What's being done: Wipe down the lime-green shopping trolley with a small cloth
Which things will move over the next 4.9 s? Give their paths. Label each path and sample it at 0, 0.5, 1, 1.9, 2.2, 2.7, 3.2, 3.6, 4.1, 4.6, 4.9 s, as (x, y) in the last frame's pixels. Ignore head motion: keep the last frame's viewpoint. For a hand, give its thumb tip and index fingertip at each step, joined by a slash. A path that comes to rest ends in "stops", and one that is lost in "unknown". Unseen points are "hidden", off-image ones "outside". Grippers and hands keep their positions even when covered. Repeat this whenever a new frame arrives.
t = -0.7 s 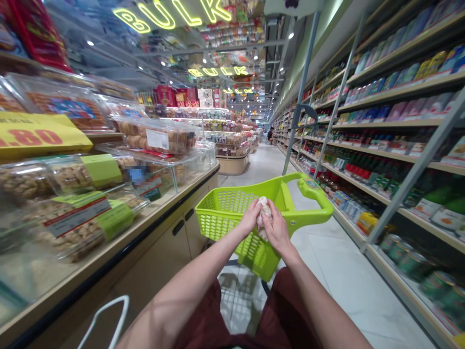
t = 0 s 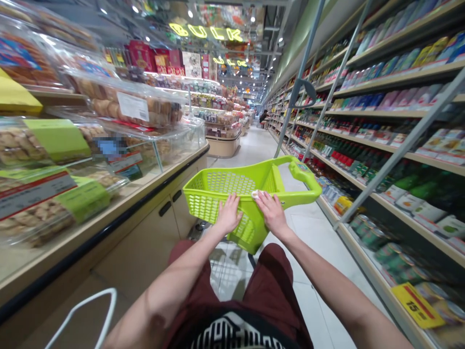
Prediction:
small white cloth: (256, 196) (243, 204) (231, 217) (219, 209) (212, 212) (203, 211) (197, 216) (187, 223) (191, 189) (198, 191) (207, 208)
left hand: (241, 212)/(240, 196) (234, 225)/(233, 210) (227, 223)/(226, 214) (221, 217)/(223, 219) (221, 219)/(219, 219) (213, 219)/(210, 218) (203, 215)/(206, 218) (189, 222)/(194, 225) (186, 219)/(183, 207) (192, 223)/(190, 209) (196, 226)/(195, 211)
right hand: (265, 206)/(255, 197) (252, 218)/(242, 208) (237, 222)/(230, 212) (225, 209)/(220, 209) (219, 213)/(215, 217) (209, 233)/(205, 215) (202, 236)/(194, 218) (197, 231)/(184, 221) (191, 203)/(184, 199) (199, 204)/(191, 200) (208, 218)/(200, 215)

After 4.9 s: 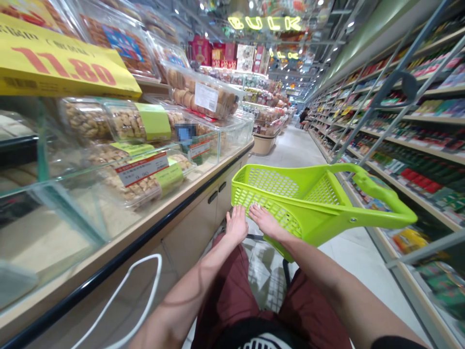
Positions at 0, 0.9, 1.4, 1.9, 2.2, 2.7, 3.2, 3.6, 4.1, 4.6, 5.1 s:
small white cloth: (255, 207) (274, 199) (287, 198) (303, 198) (310, 216) (322, 225) (333, 231) (375, 202) (376, 195) (316, 192) (345, 187)
left hand: (245, 223)/(244, 207) (263, 228)/(265, 210) (272, 230)/(274, 211) (282, 233)/(284, 214) (291, 236)/(294, 217) (307, 237)/(311, 219) (305, 218)/(309, 202) (296, 215)/(300, 195) (282, 211)/(286, 193) (272, 208)/(274, 190) (272, 209)/(273, 191)
right hand: (255, 217)/(247, 212) (275, 214)/(265, 205) (289, 218)/(279, 206) (304, 222)/(293, 208) (312, 235)/(301, 222) (334, 242)/(319, 225) (351, 242)/(335, 225) (381, 215)/(375, 198) (381, 205)/(376, 192) (326, 199)/(316, 189) (348, 194)/(345, 183)

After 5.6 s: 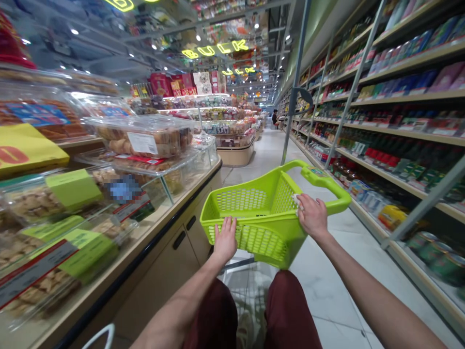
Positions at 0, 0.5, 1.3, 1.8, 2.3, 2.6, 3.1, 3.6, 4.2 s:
small white cloth: (297, 200) (296, 199) (296, 200) (295, 200) (296, 204) (317, 199) (267, 214) (299, 205) (289, 207)
right hand: (301, 209)/(297, 195) (298, 207)/(296, 196) (298, 209)/(295, 197) (299, 212)/(294, 201) (300, 216)/(295, 203) (321, 212)/(315, 198) (274, 226)/(266, 216) (299, 217)/(295, 204) (292, 215)/(286, 206)

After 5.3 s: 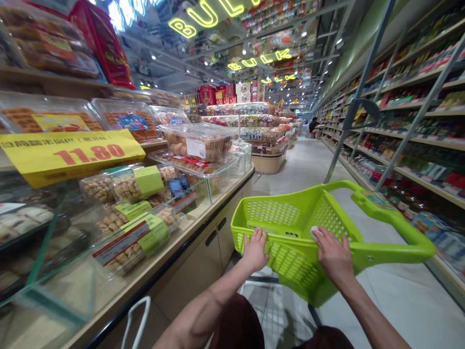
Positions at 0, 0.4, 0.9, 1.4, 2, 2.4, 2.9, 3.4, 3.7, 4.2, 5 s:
small white cloth: (315, 233) (277, 229) (292, 237) (276, 233) (267, 231) (250, 226) (254, 228) (256, 228) (238, 223) (247, 225) (255, 220)
left hand: (268, 255)/(266, 233) (276, 239)/(276, 223) (290, 242)/(290, 236) (271, 239)/(277, 230) (259, 237)/(266, 228) (242, 233)/(250, 224) (245, 235)/(253, 225) (247, 235)/(255, 225) (234, 231)/(238, 221) (244, 230)/(247, 224) (253, 226)/(256, 219)
right hand: (320, 244)/(311, 232) (282, 243)/(278, 225) (305, 248)/(300, 238) stops

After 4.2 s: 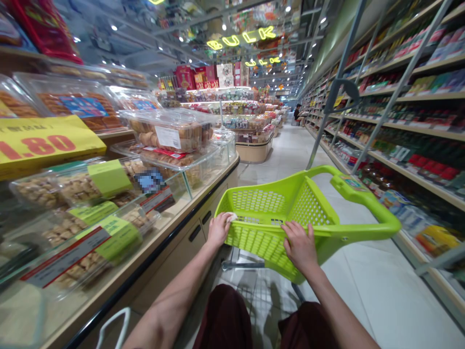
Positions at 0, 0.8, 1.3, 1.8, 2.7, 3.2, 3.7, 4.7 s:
small white cloth: (231, 217) (238, 211) (254, 220) (231, 212) (222, 219) (242, 221) (245, 222) (220, 219)
left hand: (228, 222)/(231, 216) (236, 218)/(240, 210) (248, 225)/(254, 217) (229, 219)/(232, 210) (219, 227)/(225, 215) (235, 229)/(243, 217) (236, 231)/(245, 218) (219, 227)/(224, 215)

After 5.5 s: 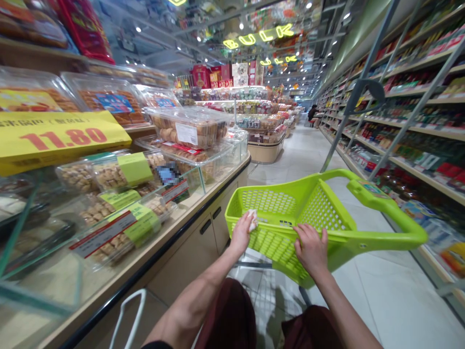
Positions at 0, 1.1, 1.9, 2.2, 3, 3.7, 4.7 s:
small white cloth: (252, 219) (248, 217) (331, 217) (327, 220) (323, 218) (314, 214) (296, 221)
lime-green shopping trolley: (300, 226) (300, 226) (300, 226) (299, 223) (297, 217) (301, 214) (301, 208)
left hand: (247, 229)/(256, 217) (244, 227)/(252, 214) (264, 237)/(263, 216) (246, 233)/(245, 215) (252, 235)/(254, 216) (253, 243)/(252, 221) (262, 250)/(267, 228)
right hand: (300, 239)/(294, 229) (300, 240)/(294, 230) (331, 233)/(333, 213) (337, 241)/(325, 225) (337, 234)/(324, 217) (316, 229)/(309, 214) (299, 234)/(292, 220)

